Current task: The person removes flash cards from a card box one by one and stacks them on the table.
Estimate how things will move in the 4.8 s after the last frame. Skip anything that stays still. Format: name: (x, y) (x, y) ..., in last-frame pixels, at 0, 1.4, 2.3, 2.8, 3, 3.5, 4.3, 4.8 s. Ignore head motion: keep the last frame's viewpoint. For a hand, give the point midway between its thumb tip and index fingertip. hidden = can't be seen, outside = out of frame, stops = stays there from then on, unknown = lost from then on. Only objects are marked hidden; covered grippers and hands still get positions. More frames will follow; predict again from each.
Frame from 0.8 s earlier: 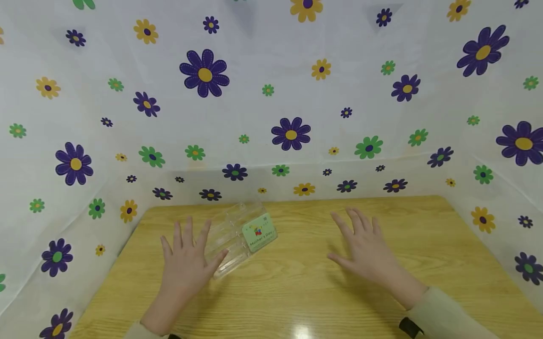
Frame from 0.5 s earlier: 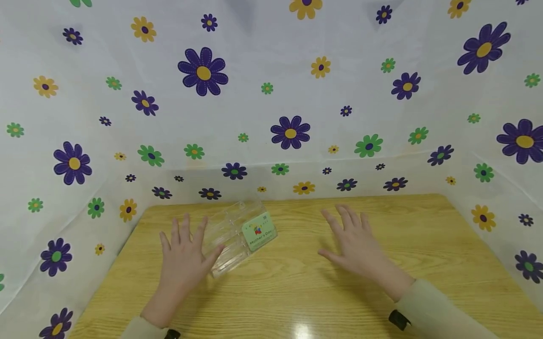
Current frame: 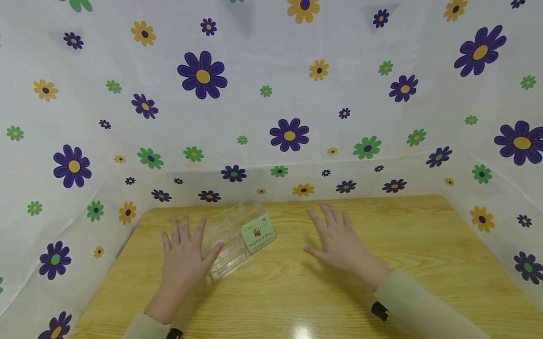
clear plastic card box: (236, 240) (236, 240) (239, 240) (244, 239) (246, 239) (255, 237) (272, 238) (281, 238)
green Mother's Day flash card: (259, 234) (259, 234) (257, 234) (262, 235) (265, 234) (274, 236) (291, 241) (299, 244)
right hand: (295, 224) (261, 216) (252, 218) (254, 217) unknown

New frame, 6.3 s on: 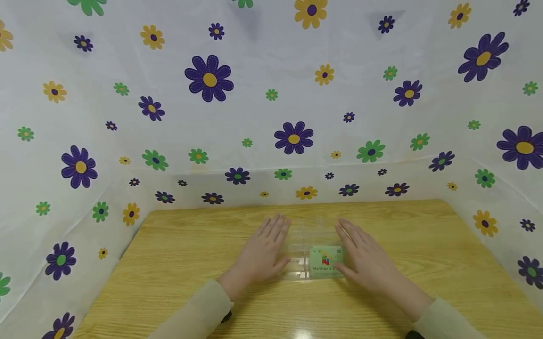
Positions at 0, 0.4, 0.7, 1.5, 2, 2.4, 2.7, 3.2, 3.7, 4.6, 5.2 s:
right hand: (322, 240) (327, 245) (327, 247) (328, 245) (331, 237) (334, 235) (336, 236) (335, 240) (335, 242) (332, 249) (333, 248)

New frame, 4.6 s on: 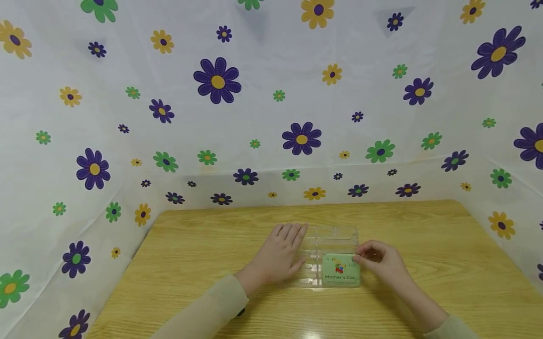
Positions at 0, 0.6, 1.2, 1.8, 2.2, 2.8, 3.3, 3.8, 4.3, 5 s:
green Mother's Day flash card: (341, 270) (342, 270) (343, 268) (343, 265) (345, 260) (353, 254) (363, 252) (372, 253) (383, 256) (383, 264)
right hand: (341, 250) (341, 249) (341, 247) (343, 244) (345, 241) (353, 234) (363, 233) (372, 236) (380, 238) (380, 243)

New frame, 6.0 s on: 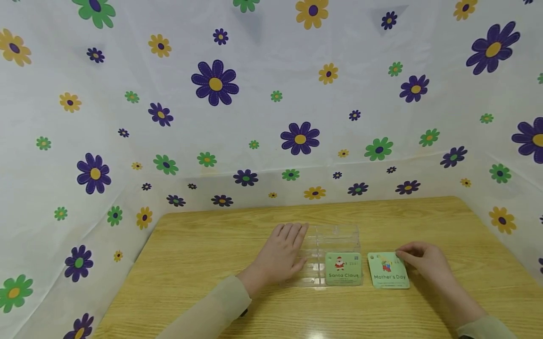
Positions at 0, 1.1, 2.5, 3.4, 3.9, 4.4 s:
right hand: (381, 247) (382, 246) (367, 242) (354, 243) (349, 246) (345, 249)

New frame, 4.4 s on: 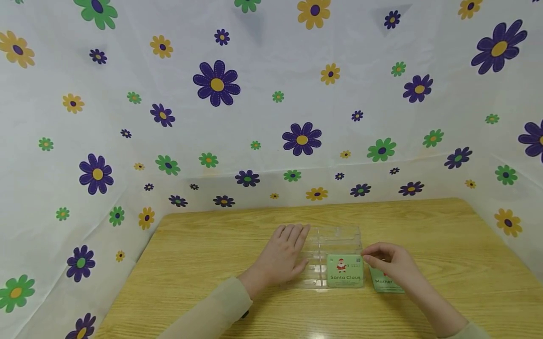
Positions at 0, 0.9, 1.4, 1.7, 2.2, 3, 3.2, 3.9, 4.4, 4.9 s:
green Santa Claus flash card: (345, 270) (345, 270) (345, 270) (345, 271) (345, 271) (346, 269) (346, 268) (345, 267) (347, 263) (349, 260)

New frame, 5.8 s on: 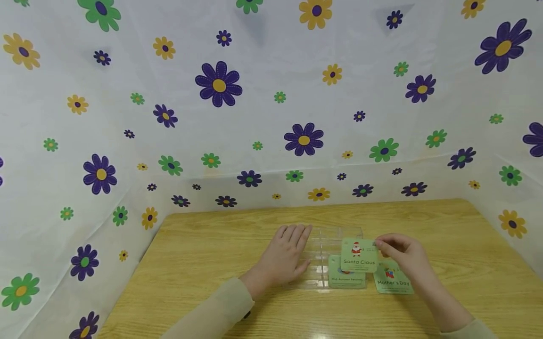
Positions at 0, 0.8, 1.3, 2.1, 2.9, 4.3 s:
green Santa Claus flash card: (359, 255) (370, 255) (374, 256) (383, 259) (388, 263) (390, 270)
right hand: (361, 237) (368, 237) (372, 237) (380, 240) (383, 243) (385, 248)

